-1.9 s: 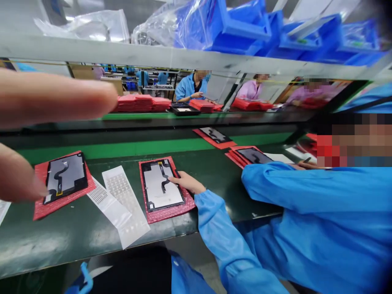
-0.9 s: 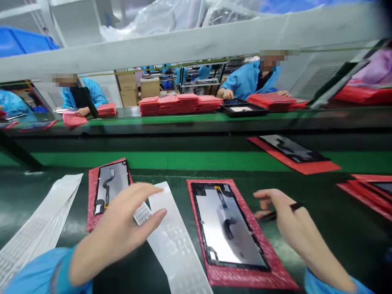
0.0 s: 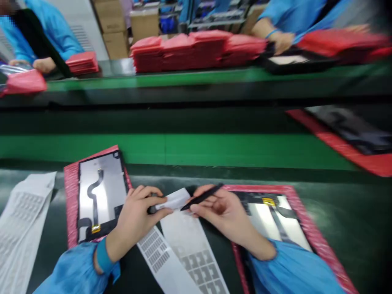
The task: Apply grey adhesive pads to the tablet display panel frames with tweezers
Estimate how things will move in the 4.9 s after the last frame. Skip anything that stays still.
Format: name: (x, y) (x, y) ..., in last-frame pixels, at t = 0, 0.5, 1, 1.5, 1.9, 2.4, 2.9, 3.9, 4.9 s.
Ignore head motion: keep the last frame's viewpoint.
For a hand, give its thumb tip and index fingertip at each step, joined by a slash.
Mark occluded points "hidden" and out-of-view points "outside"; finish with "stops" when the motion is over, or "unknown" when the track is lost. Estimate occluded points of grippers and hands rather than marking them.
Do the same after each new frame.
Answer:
black tweezers: (202, 197) (188, 208) (183, 202) (283, 202) (272, 204) (268, 202) (268, 202) (291, 201) (302, 209)
narrow sheet of small grey adhesive pads: (159, 253) (160, 259) (154, 242) (145, 226) (145, 226) (145, 226) (145, 226) (145, 226) (173, 273)
left hand: (167, 211)/(166, 203) (169, 213)/(167, 208) (167, 213)/(165, 201) (249, 278)/(250, 251) (244, 250)/(243, 232) (244, 246)/(241, 231) (242, 245)/(239, 224) (242, 256)/(243, 215) (192, 247)/(198, 221)
right hand: (188, 208)/(188, 197) (175, 213)/(175, 206) (172, 210)/(174, 201) (280, 203)/(274, 179) (267, 205)/(272, 188) (262, 203)/(269, 188) (260, 204)/(269, 188) (287, 198)/(286, 185) (285, 214)/(271, 202)

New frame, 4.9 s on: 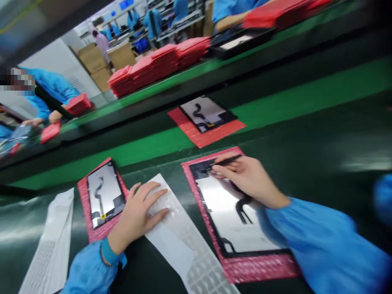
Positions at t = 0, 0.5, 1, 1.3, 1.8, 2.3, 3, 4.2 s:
black tweezers: (224, 162) (188, 196) (164, 201) (163, 202) (161, 203) (172, 194) (216, 174) (218, 175)
narrow sheet of small grey adhesive pads: (162, 237) (164, 228) (161, 228) (161, 226) (158, 221) stops
left hand: (165, 211)/(167, 193) (159, 224)/(152, 205) (154, 219)/(154, 217) (154, 219)/(155, 218) (153, 220)/(154, 217) (155, 223)/(155, 214) (195, 210)/(200, 197) (197, 214)/(201, 190)
right hand: (209, 168)/(213, 165) (178, 203)/(184, 198) (156, 208)/(160, 204) (156, 210)/(160, 206) (154, 212)/(160, 204) (167, 202)/(173, 192) (207, 176)/(219, 173) (207, 181)/(216, 177)

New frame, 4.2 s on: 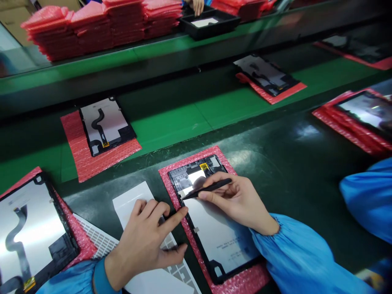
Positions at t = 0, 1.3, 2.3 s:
black tweezers: (207, 189) (246, 171) hidden
tablet display panel on red bubble wrap: (217, 219) (217, 219) (123, 115)
left hand: (183, 242)/(187, 209) (188, 247)/(184, 203) (188, 248)/(173, 210)
right hand: (196, 200)/(204, 189) (249, 165)/(235, 171) (128, 129)/(130, 117)

